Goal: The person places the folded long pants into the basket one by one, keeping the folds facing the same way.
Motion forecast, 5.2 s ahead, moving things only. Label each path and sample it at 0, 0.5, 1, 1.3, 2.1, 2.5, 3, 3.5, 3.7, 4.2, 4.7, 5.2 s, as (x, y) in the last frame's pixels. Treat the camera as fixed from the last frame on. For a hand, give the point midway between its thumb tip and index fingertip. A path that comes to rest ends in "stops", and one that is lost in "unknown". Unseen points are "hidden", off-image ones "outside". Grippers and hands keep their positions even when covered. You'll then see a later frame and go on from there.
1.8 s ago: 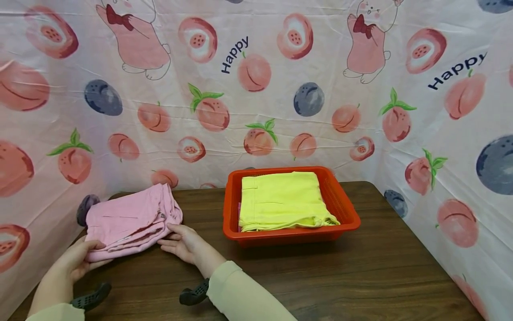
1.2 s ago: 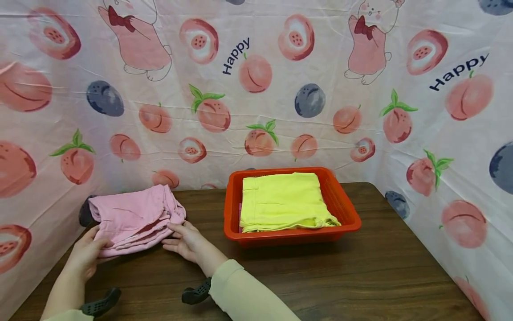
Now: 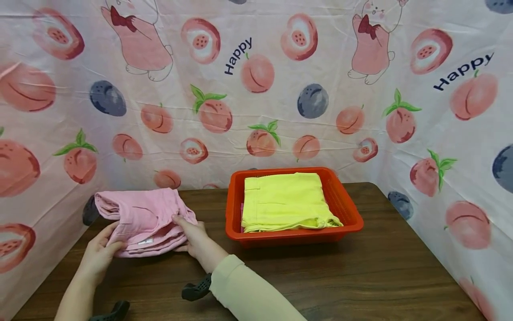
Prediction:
folded light pink pants: (145, 221) (147, 221) (146, 210) (144, 204) (157, 185) (169, 178) (185, 173) (202, 172) (209, 174) (216, 180) (218, 188) (220, 193)
left hand: (121, 231) (124, 230) (121, 222) (120, 218) (135, 202) (146, 194) (154, 191) (166, 188) (173, 185) (171, 179) (175, 181) (177, 187)
right hand: (174, 218) (176, 220) (177, 210) (177, 205) (193, 186) (204, 182) (217, 179) (231, 179) (235, 180) (247, 180) (258, 175) (256, 174)

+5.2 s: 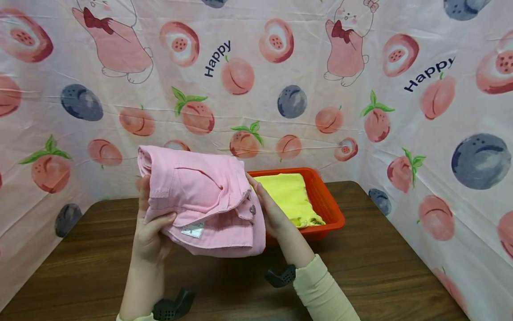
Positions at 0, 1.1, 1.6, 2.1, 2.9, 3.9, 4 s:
folded light pink pants: (204, 199) (218, 194) (227, 188) (238, 186) (228, 192) (230, 207) (233, 211)
left hand: (156, 194) (161, 183) (159, 180) (175, 182) (181, 185) stops
right hand: (241, 178) (255, 174) (263, 171) (272, 171) (258, 178) (272, 177) (267, 184)

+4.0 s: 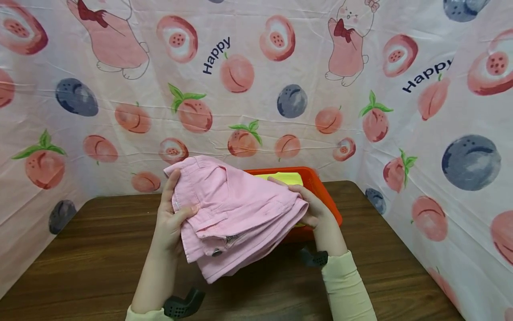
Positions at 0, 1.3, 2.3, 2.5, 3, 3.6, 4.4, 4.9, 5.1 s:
folded light pink pants: (234, 212) (252, 204) (261, 201) (261, 199) (267, 189) (269, 182) (268, 176) (269, 188) (269, 190)
left hand: (181, 188) (192, 189) (217, 188) (218, 185) (225, 174) (226, 166) (226, 161) (229, 173) (230, 178)
right hand: (268, 184) (278, 184) (285, 182) (285, 183) (292, 179) (293, 173) (292, 166) (291, 178) (291, 182)

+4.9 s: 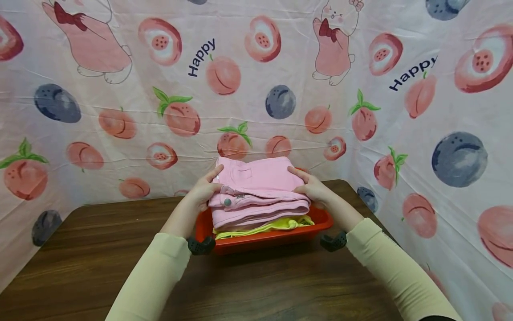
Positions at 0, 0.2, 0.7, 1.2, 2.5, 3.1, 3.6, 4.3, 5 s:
folded light pink pants: (259, 191) (259, 193) (260, 196) (260, 198) (262, 199) stops
left hand: (218, 177) (220, 181) (219, 187) (223, 189) (224, 195) (224, 202) (227, 199) (232, 209) unknown
right hand: (281, 179) (281, 183) (281, 189) (283, 190) (285, 195) (287, 197) (279, 194) (275, 209) (271, 211)

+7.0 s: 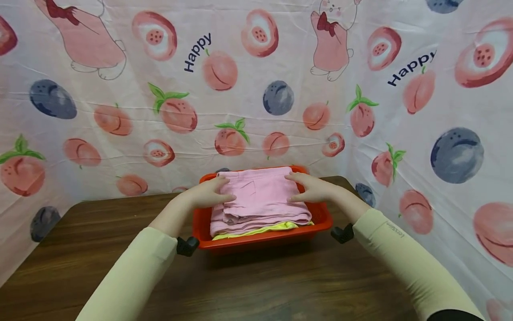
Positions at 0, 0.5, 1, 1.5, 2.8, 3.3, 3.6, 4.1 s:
left hand: (224, 188) (227, 191) (226, 192) (227, 193) (231, 210) (233, 211) (232, 207) (225, 203)

